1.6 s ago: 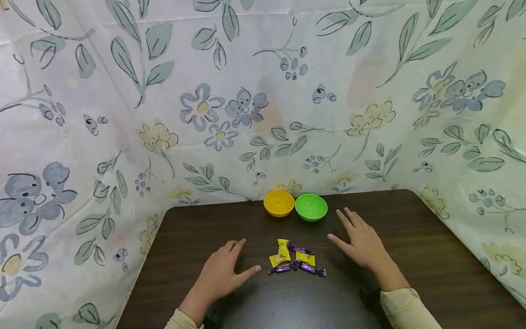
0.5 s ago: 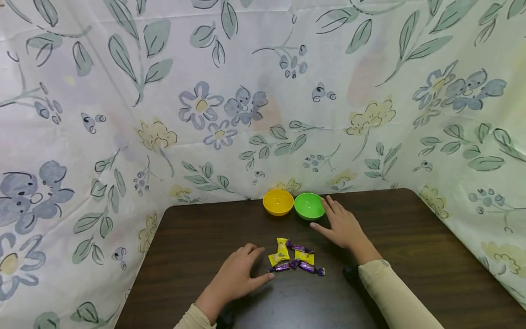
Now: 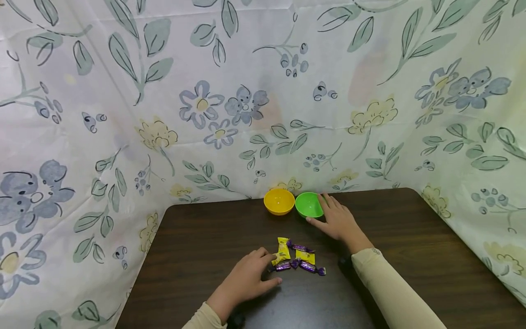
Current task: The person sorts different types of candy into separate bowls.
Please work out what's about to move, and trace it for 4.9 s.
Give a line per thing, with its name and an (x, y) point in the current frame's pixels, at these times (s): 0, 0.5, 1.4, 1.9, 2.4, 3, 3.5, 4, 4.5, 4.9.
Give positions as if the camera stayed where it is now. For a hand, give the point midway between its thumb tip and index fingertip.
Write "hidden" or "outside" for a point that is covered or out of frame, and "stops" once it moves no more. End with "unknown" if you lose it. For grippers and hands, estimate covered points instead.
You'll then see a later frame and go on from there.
purple wrapped candy: (283, 266) (283, 266) (285, 266) (286, 267) (285, 267) (282, 262) (282, 254) (288, 246) (291, 228) (301, 211)
left hand: (279, 271) (284, 275) (283, 274) (283, 272) (281, 273) (279, 267) (281, 259) (286, 251) (290, 233) (301, 216)

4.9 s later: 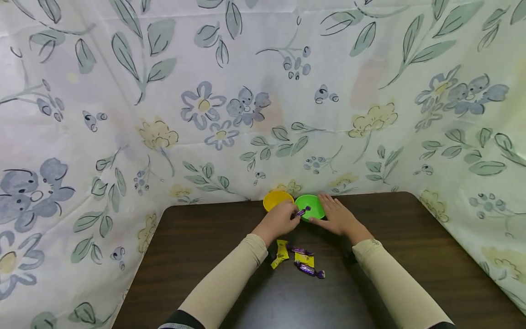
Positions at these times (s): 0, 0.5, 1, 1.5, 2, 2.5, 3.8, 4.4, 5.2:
purple wrapped candy: (301, 213) (312, 209) stops
purple wrapped candy: (299, 250) (299, 250) (299, 250) (299, 250) (299, 250) (300, 251) (306, 247) (302, 234) (299, 218)
left hand: (300, 218) (304, 211) (300, 225) (294, 246) (294, 250) (295, 250) (304, 250) (300, 237) (298, 222)

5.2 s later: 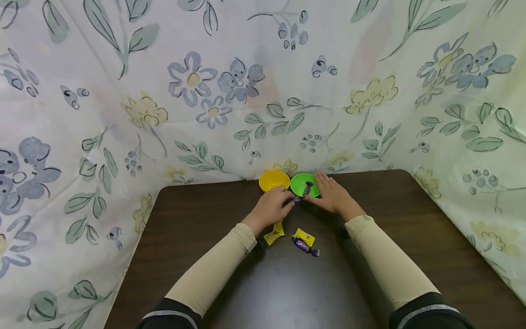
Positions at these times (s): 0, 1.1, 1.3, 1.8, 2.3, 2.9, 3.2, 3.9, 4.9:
purple wrapped candy: (295, 199) (302, 186) stops
left hand: (294, 203) (301, 184) (301, 184) (299, 197) (303, 222) (301, 239) (300, 245) (302, 249) (308, 254)

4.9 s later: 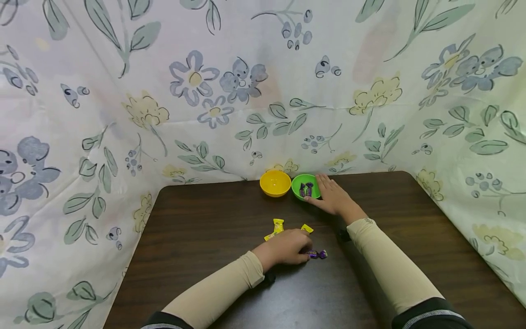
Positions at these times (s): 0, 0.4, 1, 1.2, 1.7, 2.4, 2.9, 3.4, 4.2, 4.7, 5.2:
purple wrapped candy: (312, 254) (314, 252) (311, 237) (309, 234) (302, 215) (298, 201) (302, 193) stops
left hand: (309, 256) (311, 254) (310, 240) (307, 237) (301, 221) (294, 205) (299, 198) (304, 192) (297, 192) (283, 198) (271, 198)

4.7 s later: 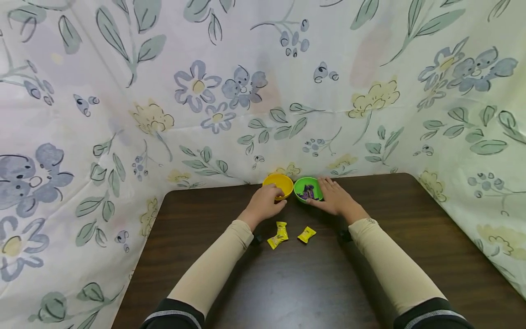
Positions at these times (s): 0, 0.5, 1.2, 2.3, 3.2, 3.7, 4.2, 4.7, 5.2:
left hand: (285, 200) (273, 201) (268, 191) (272, 185) unknown
right hand: (313, 189) (313, 189) (308, 199) (303, 242) (307, 244) (309, 245) (309, 245) (308, 245) (314, 236)

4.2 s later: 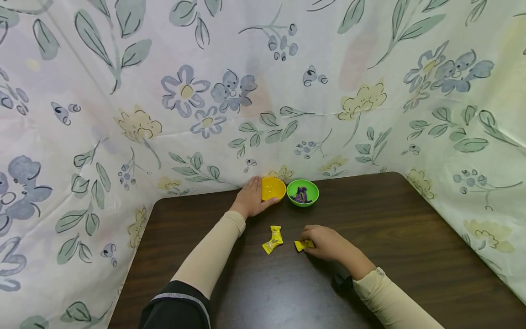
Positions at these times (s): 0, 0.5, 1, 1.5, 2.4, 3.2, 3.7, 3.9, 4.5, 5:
yellow wrapped candy: (303, 244) (304, 243) (310, 234) (314, 217) (303, 199) (282, 189) (277, 192) (271, 194) stops
right hand: (304, 248) (303, 248) (308, 239) (314, 221) (301, 201) (282, 190) (282, 189) (285, 191) (282, 227) (280, 244)

